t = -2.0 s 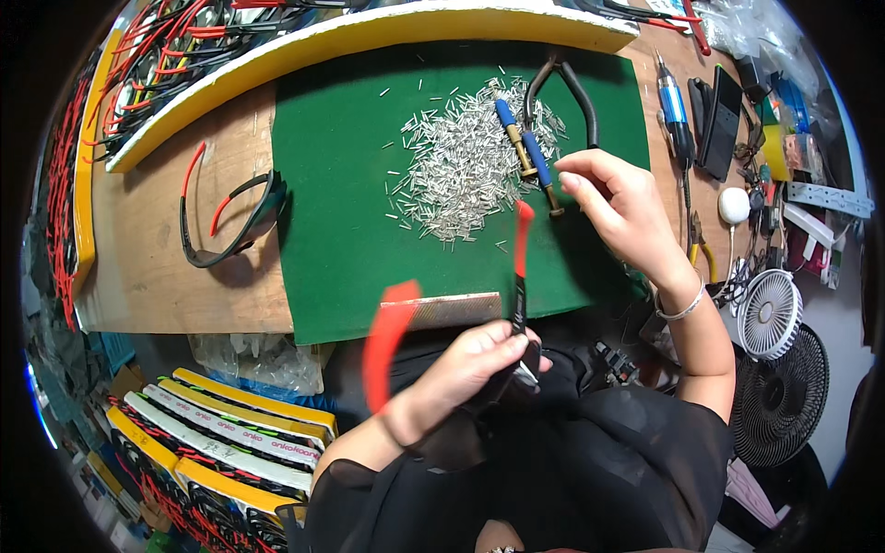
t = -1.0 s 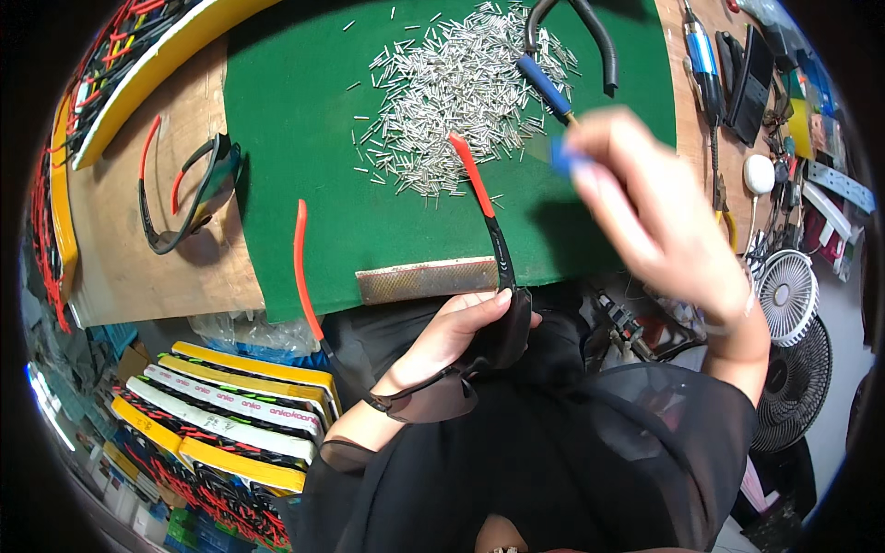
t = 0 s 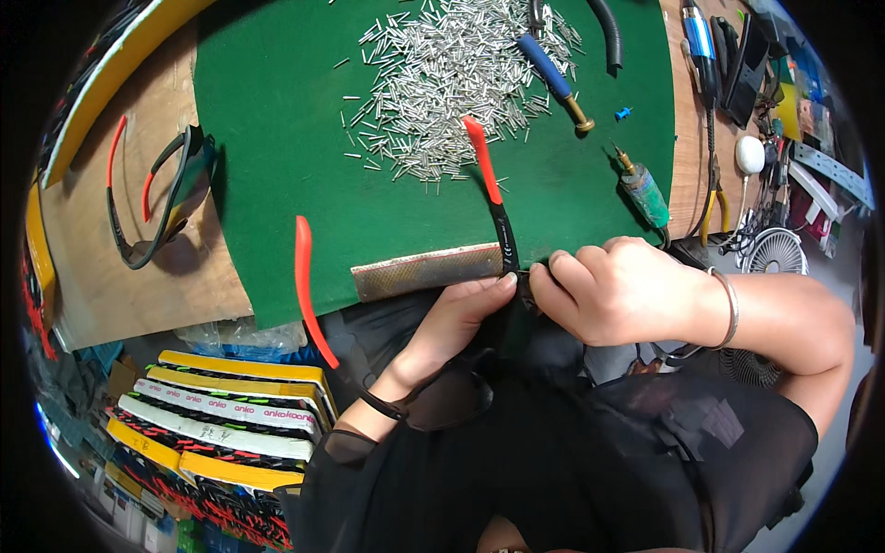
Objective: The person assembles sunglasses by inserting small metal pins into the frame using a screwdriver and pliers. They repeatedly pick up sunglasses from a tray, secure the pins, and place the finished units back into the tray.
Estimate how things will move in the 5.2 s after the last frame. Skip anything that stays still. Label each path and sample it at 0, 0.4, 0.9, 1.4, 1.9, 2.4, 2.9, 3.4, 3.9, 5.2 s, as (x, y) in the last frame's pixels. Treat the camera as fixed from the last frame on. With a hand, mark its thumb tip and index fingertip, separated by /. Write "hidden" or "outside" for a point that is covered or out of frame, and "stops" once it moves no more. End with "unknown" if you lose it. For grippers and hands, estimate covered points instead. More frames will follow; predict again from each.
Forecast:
black sunglasses with red tips: (477, 365) (491, 361) (428, 329) (211, 366) (155, 277) stops
black sunglasses with red tips: (180, 194) (180, 194) (180, 194) (176, 216) (411, 173) (397, 226) (435, 136) (403, 173) (391, 178) (394, 185)
blue and brass screwdriver: hidden hidden hidden hidden (490, 101) (490, 101) (490, 101) (490, 101) (490, 101) (544, 276)
left hand: (508, 272)/(536, 289) (518, 276)/(542, 300) (371, 267)/(379, 230) (174, 354)/(157, 329) (102, 256)/(89, 261) (433, 247)/(415, 193) (484, 244)/(507, 248) (471, 243)/(512, 257) (469, 232)/(507, 252) (468, 236)/(495, 253)
right hand: (581, 290)/(553, 262) (550, 274)/(561, 286) (483, 115)/(433, 83) (227, 174)/(218, 156) (547, 207)/(562, 204) (559, 308)/(564, 199) (547, 370)/(542, 373) (512, 379)/(494, 388) (523, 376)/(509, 370) (550, 283)/(546, 265)

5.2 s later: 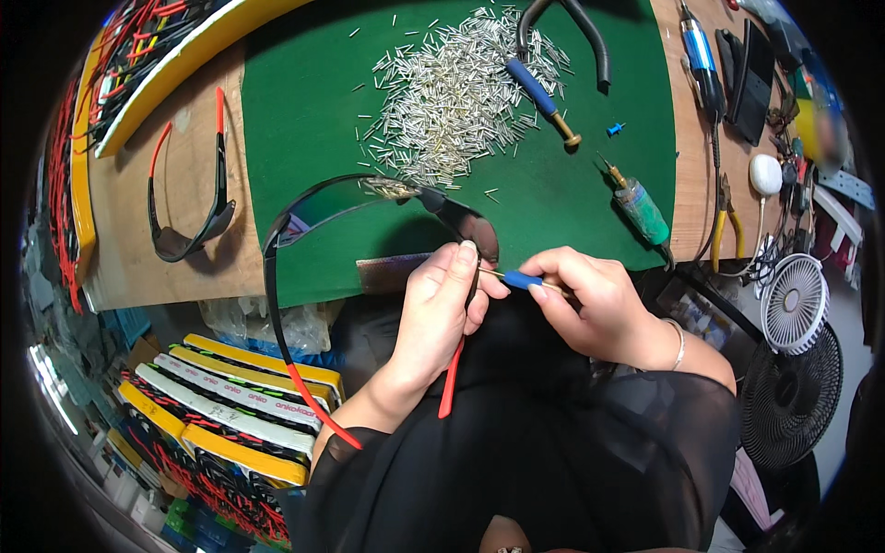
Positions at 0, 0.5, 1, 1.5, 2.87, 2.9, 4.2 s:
black sunglasses with red tips: (401, 192) (402, 194) (400, 193) (412, 234) (409, 226) (409, 226) (416, 222)
left hand: (462, 241)/(490, 261) (461, 238)/(488, 261) (462, 237)/(489, 276) stops
right hand: (540, 292)/(535, 274) (540, 282)/(537, 267) (541, 286)/(533, 272) (525, 295)/(535, 269) (533, 299)/(553, 269) stops

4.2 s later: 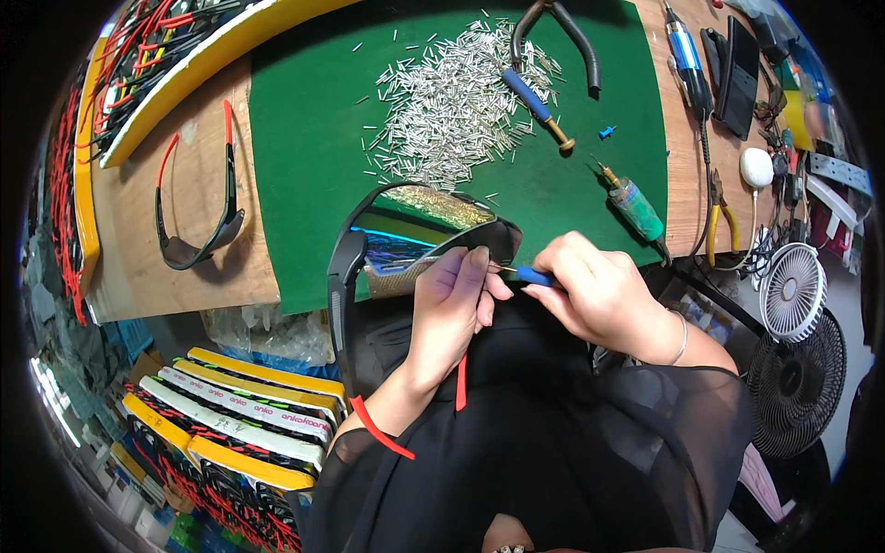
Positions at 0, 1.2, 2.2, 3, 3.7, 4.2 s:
black sunglasses with red tips: (419, 228) (426, 229) (442, 231) (451, 231) (452, 231) (468, 233)
right hand: (532, 288)/(551, 270) (539, 291)/(550, 271) (539, 291)/(558, 277) (545, 301)/(556, 277) stops

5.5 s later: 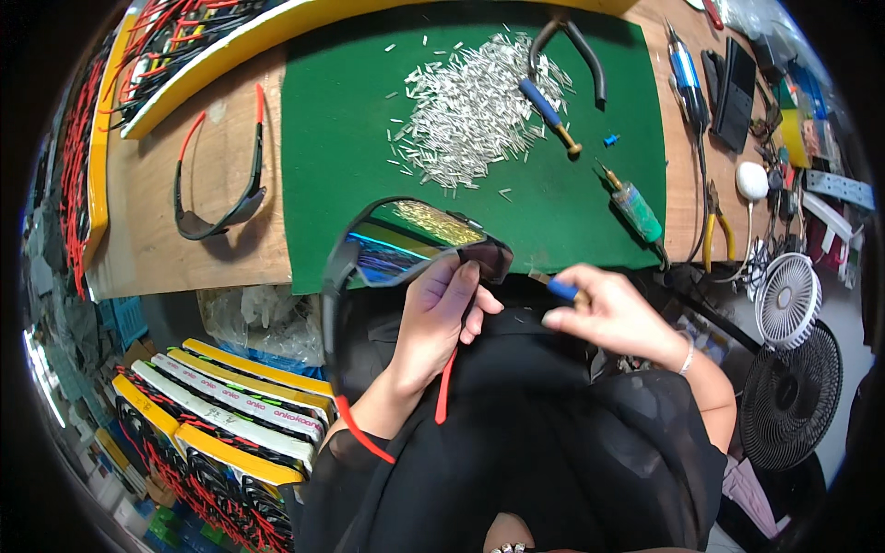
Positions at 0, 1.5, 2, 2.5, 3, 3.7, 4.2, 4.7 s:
black sunglasses with red tips: (415, 235) (465, 189) (512, 224) (506, 240) (459, 223) (418, 235) (416, 223) (398, 229)
blue and brass screwdriver: (568, 292) (492, 107) stops
left hand: (467, 260)/(486, 270) (514, 279)/(528, 295) (505, 315)/(521, 304) (513, 311)/(529, 303) (505, 293)/(521, 315) (484, 280)/(498, 299) (474, 271)/(492, 289) (450, 264)/(473, 278)
right hand: (552, 321)/(560, 294) (549, 285)/(541, 182) (547, 258)/(536, 236) (550, 266)/(542, 242) (521, 284)/(513, 247) (705, 178)/(721, 161) (715, 202)/(733, 198) (610, 210)/(628, 178)

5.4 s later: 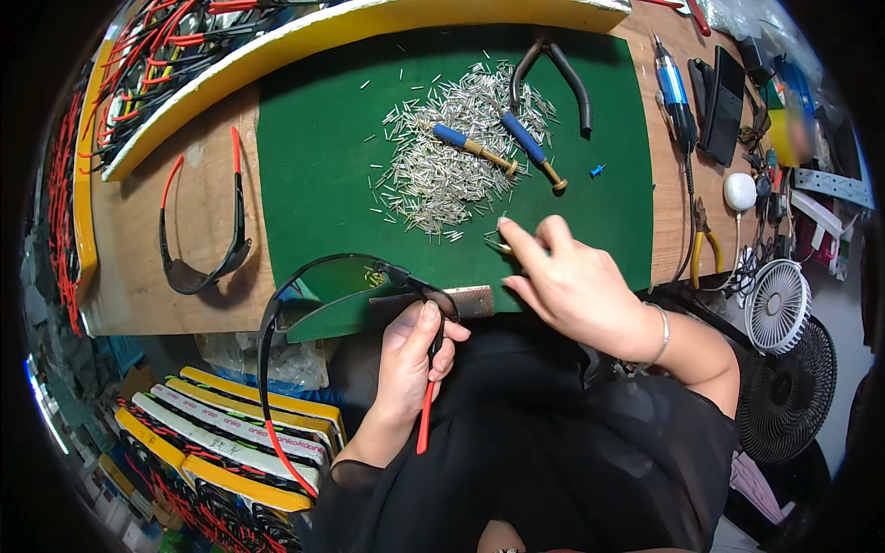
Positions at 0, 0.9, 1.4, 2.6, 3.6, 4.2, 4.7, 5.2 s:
black sunglasses with red tips: (373, 274) (393, 264) (387, 245) (409, 245) (415, 257) (412, 237) (389, 261) (428, 286)
green corded rotary tool: (539, 263) (554, 251) (573, 315) (518, 313) (511, 312) (513, 309) (629, 241) (629, 241)
left hand: (426, 301)/(450, 313) (444, 290)/(465, 314) (444, 284)/(472, 302) (450, 282)/(474, 300) (454, 285)/(475, 305) (448, 277)/(470, 294) (457, 283)/(476, 289) (454, 287)/(436, 241)
right hand: (520, 282)/(514, 225) (542, 260)/(519, 226) (562, 330)/(518, 302) (515, 314)/(521, 302) (514, 313)/(512, 302) (511, 311)/(513, 296) (566, 320)/(559, 301) (521, 394)/(503, 391)

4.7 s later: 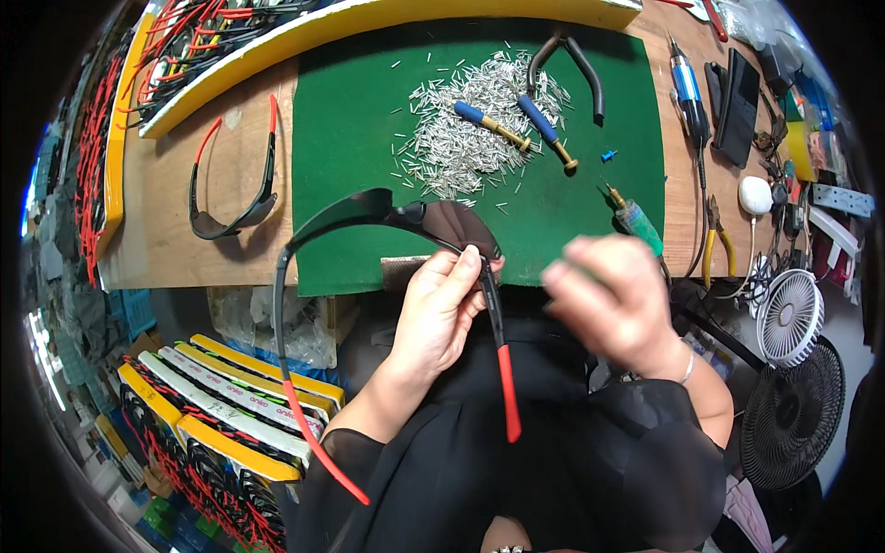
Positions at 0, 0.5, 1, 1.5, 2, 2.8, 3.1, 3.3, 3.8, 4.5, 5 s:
black sunglasses with red tips: (234, 225) (234, 225) (234, 225) (236, 242) (211, 195) outside outside outside stops
black sunglasses with red tips: (398, 216) (442, 233) (326, 280) (242, 252) (218, 211) outside outside outside stops
black sunglasses with red tips: hidden hidden hidden hidden outside outside outside outside hidden (199, 227) (452, 323)
black sunglasses with red tips: hidden hidden hidden hidden outside outside outside outside outside (292, 163) (293, 164)
left hand: (464, 248)/(483, 258) (458, 247)/(446, 207) (301, 248)/(293, 229) (200, 257)/(222, 242) (190, 278)/(195, 262) outside outside outside unknown
right hand: (569, 294)/(561, 267) (518, 363)/(498, 354) (476, 294)/(460, 266) (337, 248)/(306, 223) (300, 188)/(301, 184) outside outside outside outside (485, 177)/(484, 134) (556, 253)/(552, 258)

